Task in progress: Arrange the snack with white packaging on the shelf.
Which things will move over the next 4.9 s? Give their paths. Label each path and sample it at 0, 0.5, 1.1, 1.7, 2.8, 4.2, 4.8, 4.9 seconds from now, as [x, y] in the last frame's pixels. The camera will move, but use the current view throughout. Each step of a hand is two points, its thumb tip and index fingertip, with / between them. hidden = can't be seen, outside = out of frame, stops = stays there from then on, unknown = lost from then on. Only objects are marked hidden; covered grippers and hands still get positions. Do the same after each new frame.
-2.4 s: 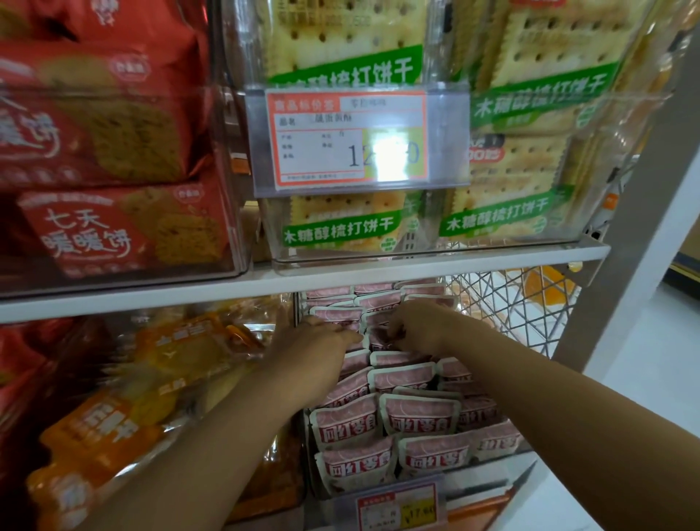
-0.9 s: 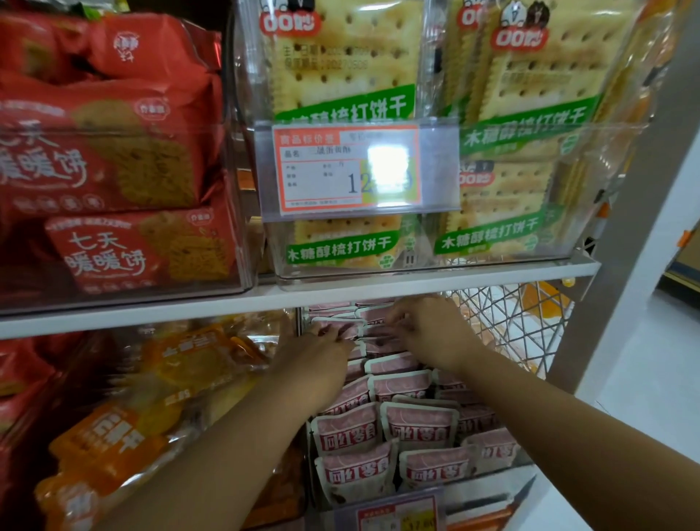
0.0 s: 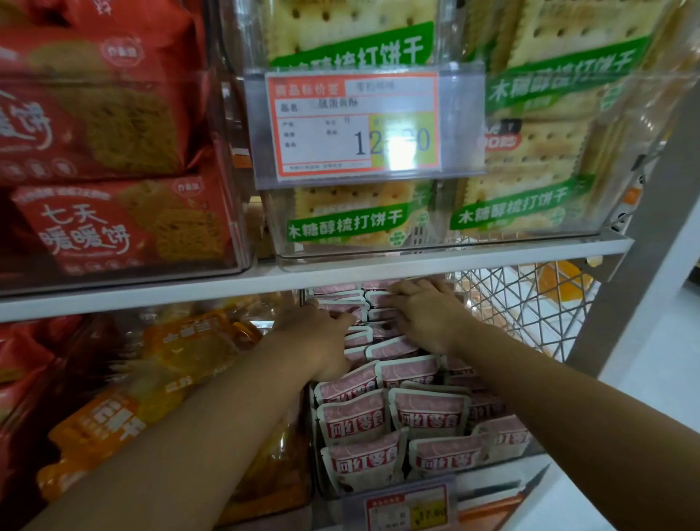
left hand: [361, 354]/[357, 304] [355, 330]/[362, 291] [339, 414]/[355, 397] [500, 423]/[491, 379] [507, 412]/[482, 334] [413, 418]/[373, 339] [387, 394]/[374, 317] [386, 394]/[372, 318]
right hand: [389, 312]/[375, 295] [387, 323]/[369, 283] [399, 419]/[389, 422] [549, 455]/[522, 423] [524, 445]/[504, 398] [399, 316]/[388, 313] [422, 313]/[416, 321] [425, 308]/[421, 318]

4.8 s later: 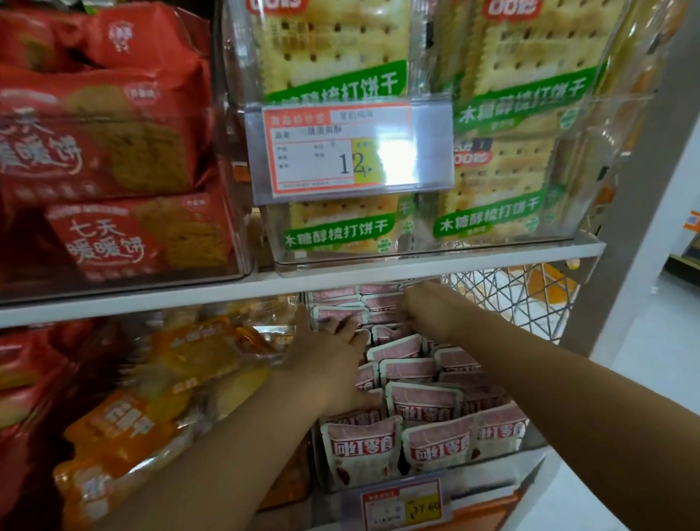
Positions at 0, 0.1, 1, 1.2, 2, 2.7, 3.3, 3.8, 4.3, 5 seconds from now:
white and pink snack pouch: [408, 370] [408, 370] [408, 370] [408, 370] [412, 351] [419, 349] [422, 372] stops
left hand: [384, 395]/[371, 322] [383, 396]/[370, 322] [387, 383]/[390, 329] [390, 383]/[390, 329] [408, 353]/[407, 352] [413, 349]/[420, 347] [417, 384]/[413, 377] [401, 373]/[406, 383] [429, 399]/[416, 403] [436, 394]/[417, 381]
right hand: [418, 317]/[413, 326] [421, 313]/[417, 322] [415, 318]/[419, 323] [413, 315]/[419, 324] [418, 401]/[407, 345] [434, 396]/[420, 364] [441, 439]/[439, 408] [436, 435]/[440, 406] [452, 434]/[453, 389] [440, 409]/[451, 387]

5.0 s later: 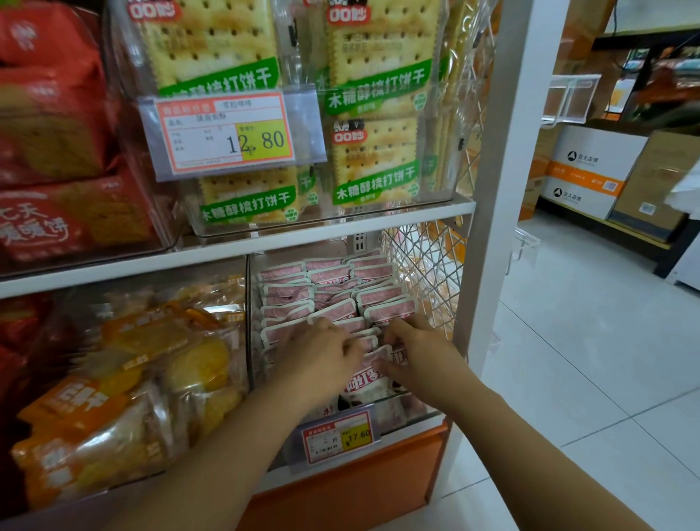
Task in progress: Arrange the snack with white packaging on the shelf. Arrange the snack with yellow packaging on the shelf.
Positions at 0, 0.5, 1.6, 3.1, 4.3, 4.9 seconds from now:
yellow dried mango packet with orange label: hidden hidden [126, 396] [65, 388] [102, 404] [199, 360]
left hand: [367, 345]/[354, 338] [367, 373]/[364, 313] [140, 437]/[157, 398] [35, 417]/[32, 385] [63, 426]/[42, 365] [91, 437]/[92, 421]
right hand: [372, 358]/[383, 339] [381, 355]/[386, 317] [254, 409]/[246, 398] [144, 392]/[122, 392] [133, 401]/[144, 377] [216, 360]/[222, 344]

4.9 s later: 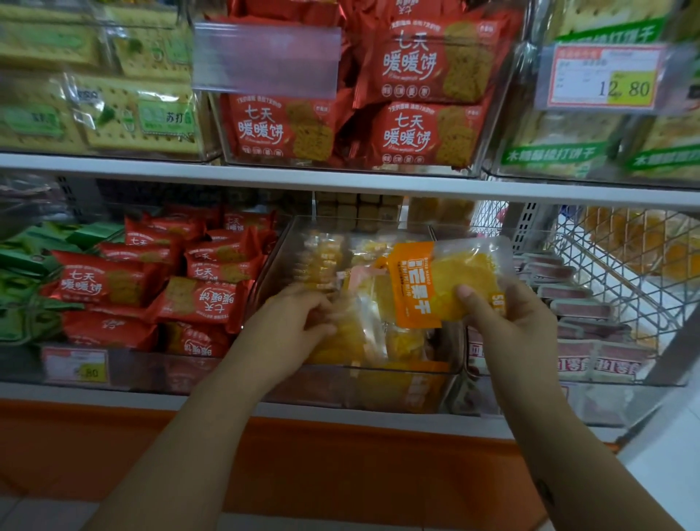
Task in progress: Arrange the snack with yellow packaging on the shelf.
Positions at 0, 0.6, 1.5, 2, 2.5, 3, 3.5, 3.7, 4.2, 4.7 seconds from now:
yellow dried mango packet with orange label: [448, 282] [386, 313] [495, 253] [495, 256] [472, 253] [463, 253] [469, 254] [444, 257] [392, 285] [385, 292]
left hand: [336, 322]/[338, 311] [346, 280]/[356, 277] [414, 280]/[411, 246] [403, 307]/[405, 259] [377, 316]/[384, 321] [404, 264]/[379, 274] [416, 291]/[401, 309] [417, 310]/[398, 330] [410, 316]/[393, 332] [390, 323]/[397, 299]
right hand: [464, 286]/[465, 276] [395, 321]/[392, 281] [509, 260]/[524, 254] [509, 263]/[523, 254] [484, 270]/[501, 246] [478, 268]/[493, 245] [479, 272]/[497, 244] [452, 272]/[457, 246] [394, 280]/[384, 250] [399, 305]/[404, 288]

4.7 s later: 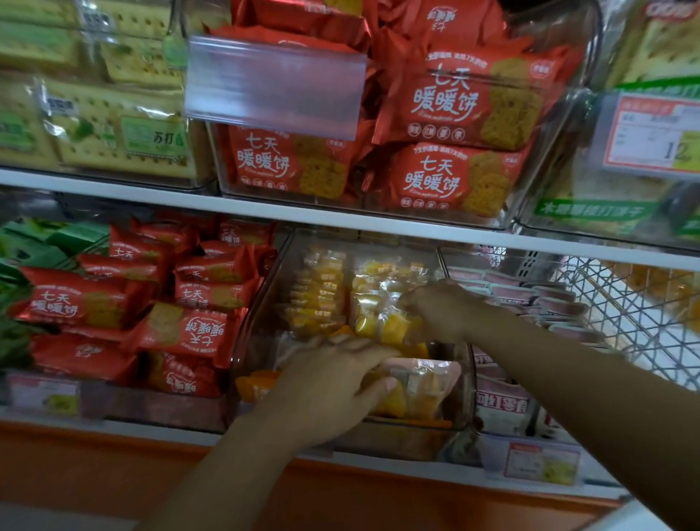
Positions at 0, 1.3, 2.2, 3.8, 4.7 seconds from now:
yellow dried mango packet with orange label: hidden [384, 296] [297, 295] [306, 302] [293, 310]
left hand: [395, 375]/[404, 341] [371, 341]/[311, 250] [265, 301]/[268, 282] [238, 305]/[256, 286] [247, 309]/[267, 289]
right hand: [403, 339]/[410, 321] [424, 305]/[416, 286] [408, 373]/[398, 364] [313, 292]/[306, 268] [315, 364]/[302, 339]

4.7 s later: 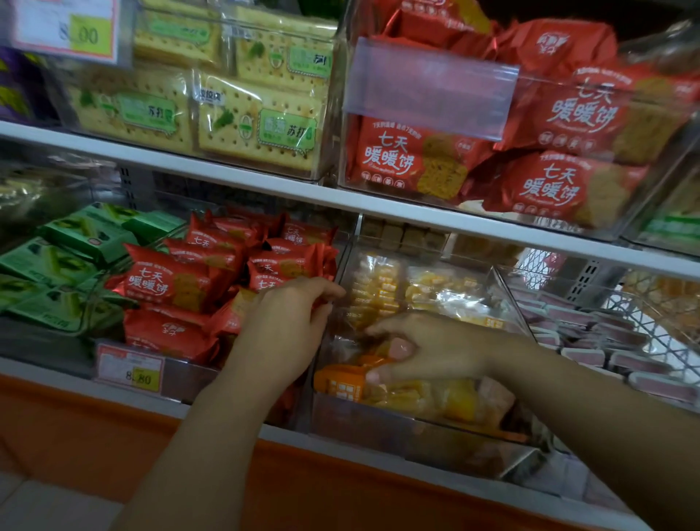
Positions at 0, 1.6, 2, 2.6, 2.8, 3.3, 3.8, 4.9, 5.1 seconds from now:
yellow dried mango packet with orange label: [372, 390] [372, 390] [372, 390] [372, 390] [372, 390] [372, 390] [372, 390] [374, 368] [372, 369]
left hand: [327, 302]/[347, 284] [333, 311]/[355, 299] [328, 312]/[349, 300] [331, 311]/[348, 300] [332, 313]/[349, 302] [331, 313]/[348, 302] [361, 348]/[361, 316] [345, 359]/[346, 349] [341, 357]/[340, 347]
right hand: [384, 363]/[367, 339] [368, 322]/[366, 329] unknown

